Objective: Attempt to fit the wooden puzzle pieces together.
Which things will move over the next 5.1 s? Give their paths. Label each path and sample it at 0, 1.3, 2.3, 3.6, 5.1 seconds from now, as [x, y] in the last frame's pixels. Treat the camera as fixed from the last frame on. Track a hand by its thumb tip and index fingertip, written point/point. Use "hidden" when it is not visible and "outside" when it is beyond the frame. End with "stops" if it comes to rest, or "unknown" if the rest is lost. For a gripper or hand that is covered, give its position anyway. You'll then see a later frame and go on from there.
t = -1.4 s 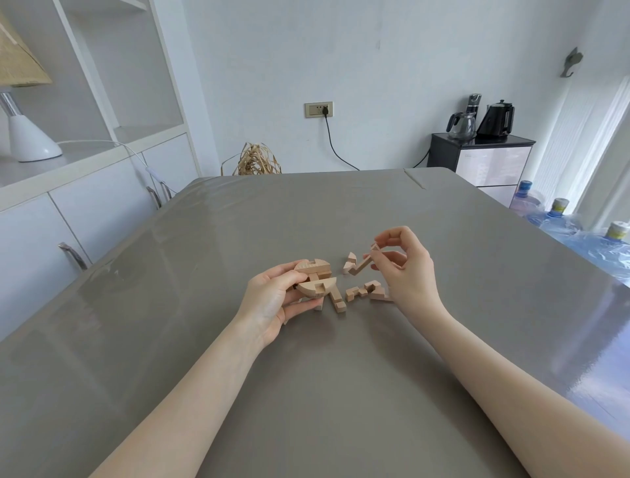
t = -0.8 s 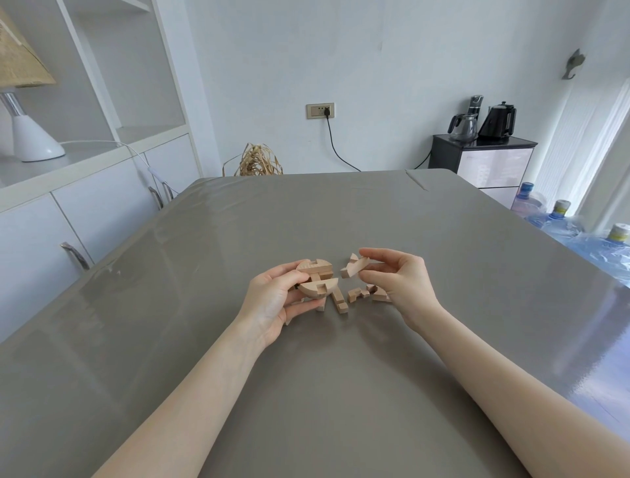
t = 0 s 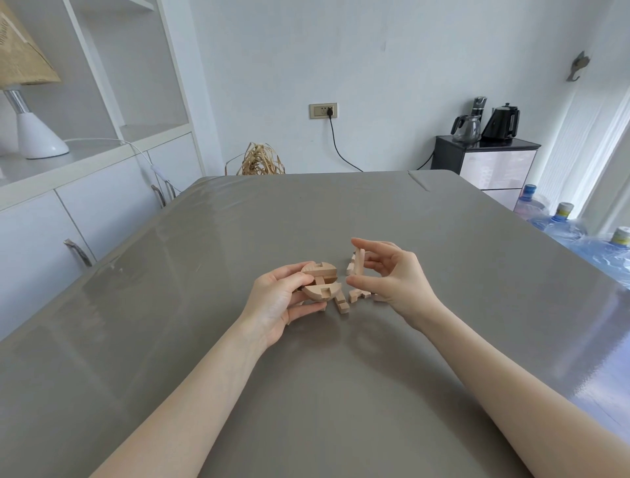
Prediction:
notched wooden puzzle half-sphere base: [320, 281] [323, 289] [324, 290] [332, 295] [275, 264]
notched wooden strip: [359, 262] [331, 285] [330, 285] [334, 290] [275, 258]
left hand: [312, 280]/[318, 268] [323, 289]/[329, 276] [322, 290]/[333, 279] [327, 292]/[336, 282] [273, 261]/[273, 253]
right hand: [346, 280]/[350, 241] [322, 309]/[323, 268] [325, 304]/[320, 266] [339, 281]/[333, 273] [294, 279]/[291, 263]

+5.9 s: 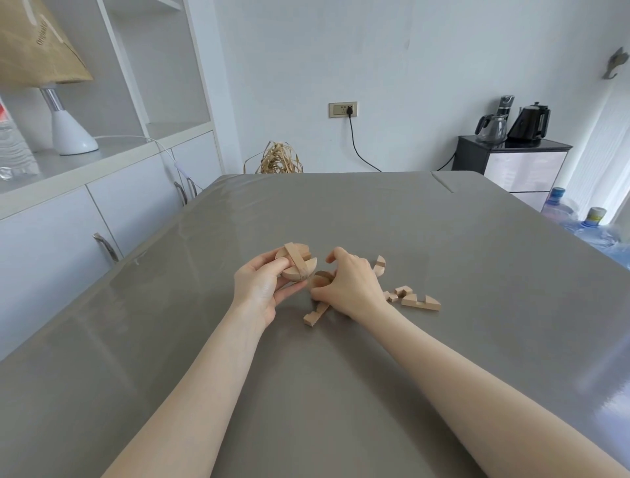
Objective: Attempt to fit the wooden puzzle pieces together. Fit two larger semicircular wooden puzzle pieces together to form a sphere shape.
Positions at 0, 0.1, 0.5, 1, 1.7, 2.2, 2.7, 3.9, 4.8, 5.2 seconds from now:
notched wooden puzzle half-sphere base: [297, 264] [297, 265] [312, 278] [321, 290] [320, 289] [321, 288] [321, 285] [304, 286] [303, 295] [309, 284]
notched wooden strip: [296, 258] [296, 259] [312, 272] [324, 289] [324, 291] hidden hidden hidden hidden hidden
smooth wooden half-sphere dome: [321, 283] [328, 283] [341, 251] [322, 264] [323, 268] [324, 272] [323, 271] [306, 272] [303, 280] [309, 269]
left hand: [293, 261]/[294, 253] [294, 263]/[293, 255] [308, 277]/[310, 267] [327, 281]/[326, 276] [313, 278]/[325, 277] [308, 280]/[323, 275] [316, 257]/[325, 265] [306, 261]/[321, 271] [302, 270]/[323, 282] [306, 259]/[322, 272]
right hand: [315, 289]/[327, 263] [321, 286]/[330, 262] [335, 261]/[342, 242] [322, 277]/[322, 247] [325, 282]/[322, 253] [325, 286]/[320, 256] [323, 285]/[319, 256] [314, 305]/[299, 252] [314, 309]/[298, 271] [318, 296]/[308, 261]

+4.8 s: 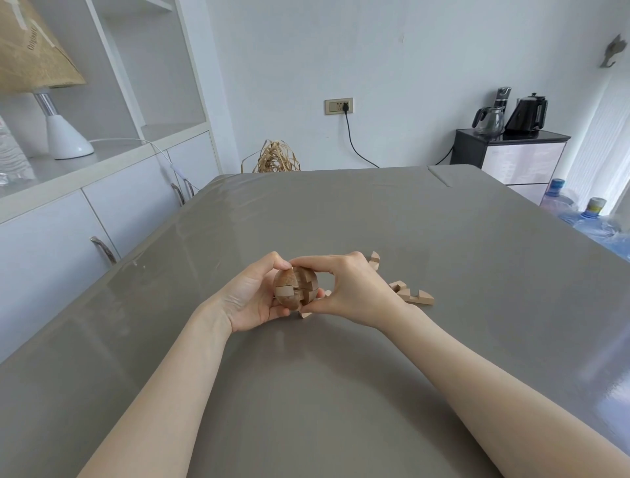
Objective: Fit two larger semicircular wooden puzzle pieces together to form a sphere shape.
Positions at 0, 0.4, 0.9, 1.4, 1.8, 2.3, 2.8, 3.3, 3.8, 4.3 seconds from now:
notched wooden puzzle half-sphere base: [295, 292] [301, 281] [321, 268] [318, 268] [319, 270] [314, 265] [303, 259] [302, 263] [307, 268] [312, 270]
smooth wooden half-sphere dome: [295, 277] [301, 266] [320, 254] [318, 254] [318, 256] [314, 251] [302, 245] [302, 249] [306, 254] [310, 256]
notched wooden strip: [308, 312] [308, 312] [308, 312] [308, 312] [308, 312] [308, 312] [308, 312] [321, 277] [323, 268] [325, 268]
left hand: [294, 267]/[315, 279] [298, 256]/[315, 269] [322, 295]/[321, 229] [326, 289]/[318, 235] [325, 289]/[319, 241] [320, 284]/[312, 238] [311, 280]/[299, 234] [311, 283]/[300, 238] [316, 287]/[307, 242] [323, 289]/[315, 243]
right hand: [306, 306]/[290, 269] [310, 293]/[299, 258] [326, 285]/[318, 242] [316, 286]/[326, 248] [316, 290]/[329, 253] [314, 286]/[317, 240] [319, 300]/[318, 293] [335, 268]/[326, 264] [327, 249]/[325, 246] [321, 245]/[317, 243]

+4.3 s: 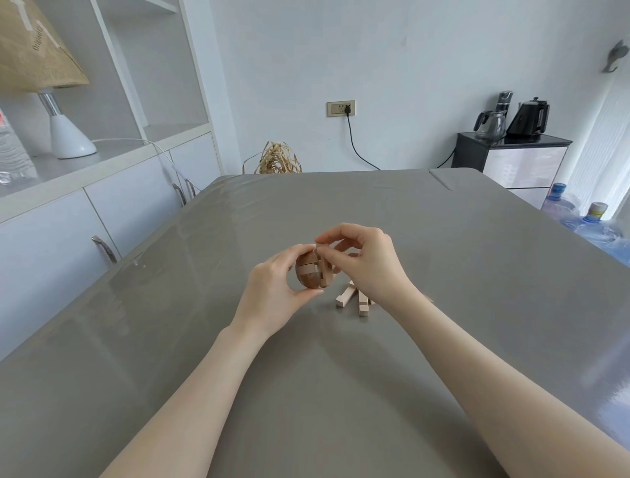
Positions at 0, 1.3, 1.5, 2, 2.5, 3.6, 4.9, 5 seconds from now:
smooth wooden half-sphere dome: [310, 258] [307, 256] [308, 256] [310, 257] [310, 258] [319, 263] [323, 253] [322, 253]
left hand: [322, 291]/[316, 245] [320, 292]/[308, 246] [320, 293]/[308, 246] [322, 296]/[308, 242] [323, 297]/[308, 242] [336, 300]/[321, 258] [314, 260]/[319, 261] [311, 258]/[320, 259]
right hand: [322, 247]/[317, 245] [325, 279]/[309, 245] [320, 284]/[309, 248] [319, 286]/[312, 251] [320, 283]/[308, 254] [329, 287]/[314, 255] [325, 272]/[311, 240] [324, 270]/[311, 239]

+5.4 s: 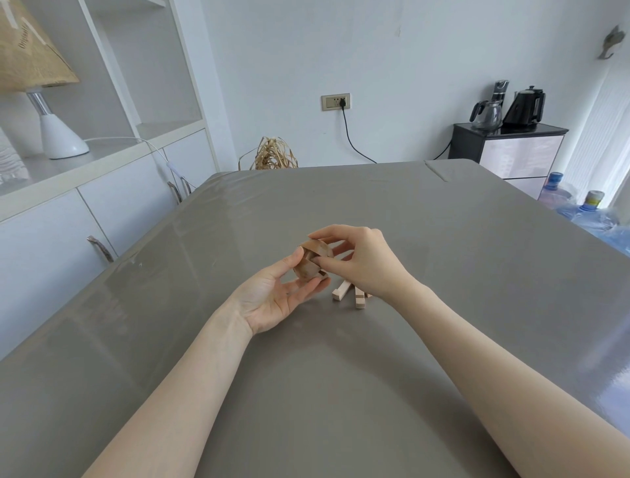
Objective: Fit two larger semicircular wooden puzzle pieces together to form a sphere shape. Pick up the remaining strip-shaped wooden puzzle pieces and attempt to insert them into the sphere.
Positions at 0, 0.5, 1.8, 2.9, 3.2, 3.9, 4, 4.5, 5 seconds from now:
notched wooden puzzle half-sphere base: [311, 264] [310, 262] [294, 250] [296, 253] [303, 254] [303, 251] [305, 251] [300, 247] [298, 242]
smooth wooden half-sphere dome: [316, 248] [314, 245] [296, 234] [299, 237] [306, 238] [303, 236] [305, 235] [299, 231] [298, 227]
notched wooden strip: hidden hidden hidden [381, 286] [379, 287] [349, 253] [345, 253] [330, 252] [326, 248]
left hand: [307, 252]/[323, 253] [305, 248]/[322, 248] [286, 234]/[310, 253] [282, 239]/[307, 260] [289, 240]/[315, 260] [288, 241]/[319, 255] [288, 241]/[319, 255] [283, 236]/[314, 246] [281, 235]/[313, 241]
right hand: [317, 259]/[308, 239] [314, 252]/[306, 238] [325, 234]/[314, 220] [387, 266]/[371, 271] [385, 289]/[374, 284] [348, 258]/[340, 242] [341, 255]/[334, 236] [331, 276]/[322, 240] [327, 269]/[321, 235]

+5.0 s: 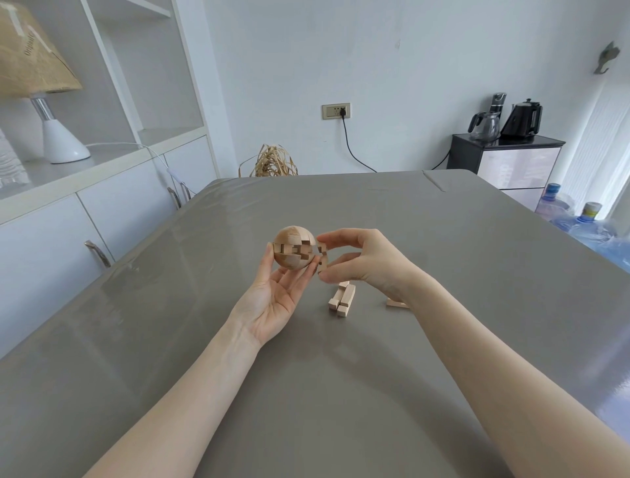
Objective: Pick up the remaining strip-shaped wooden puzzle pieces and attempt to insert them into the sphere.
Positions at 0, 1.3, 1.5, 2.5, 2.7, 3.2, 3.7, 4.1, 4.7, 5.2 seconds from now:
notched wooden puzzle half-sphere base: [294, 251] [300, 252] [305, 254] [306, 254] [296, 250] [295, 251] [307, 251] [314, 251] [313, 261] [314, 261]
smooth wooden half-sphere dome: [294, 236] [302, 237] [306, 238] [307, 239] [296, 233] [294, 233] [307, 233] [314, 234] [311, 244] [314, 244]
notched wooden strip: [322, 257] hidden hidden hidden [294, 247] [294, 248] [306, 247] [313, 248] [313, 258] [314, 256]
left hand: [276, 243]/[309, 250] [283, 245]/[303, 242] [289, 245]/[310, 243] [288, 244]/[311, 246] [275, 240]/[310, 244] [282, 247]/[323, 253] [295, 238]/[323, 240] [290, 242]/[305, 243] [298, 261]/[310, 260] [303, 260]/[317, 257]
right hand: [322, 279]/[317, 244] [292, 254]/[320, 217] [290, 254]/[319, 219] [286, 253]/[313, 220] [298, 245]/[309, 221] [315, 250]/[313, 228] [325, 250]/[329, 226] [330, 248]/[342, 230] [328, 255]/[349, 241] [330, 255]/[352, 250]

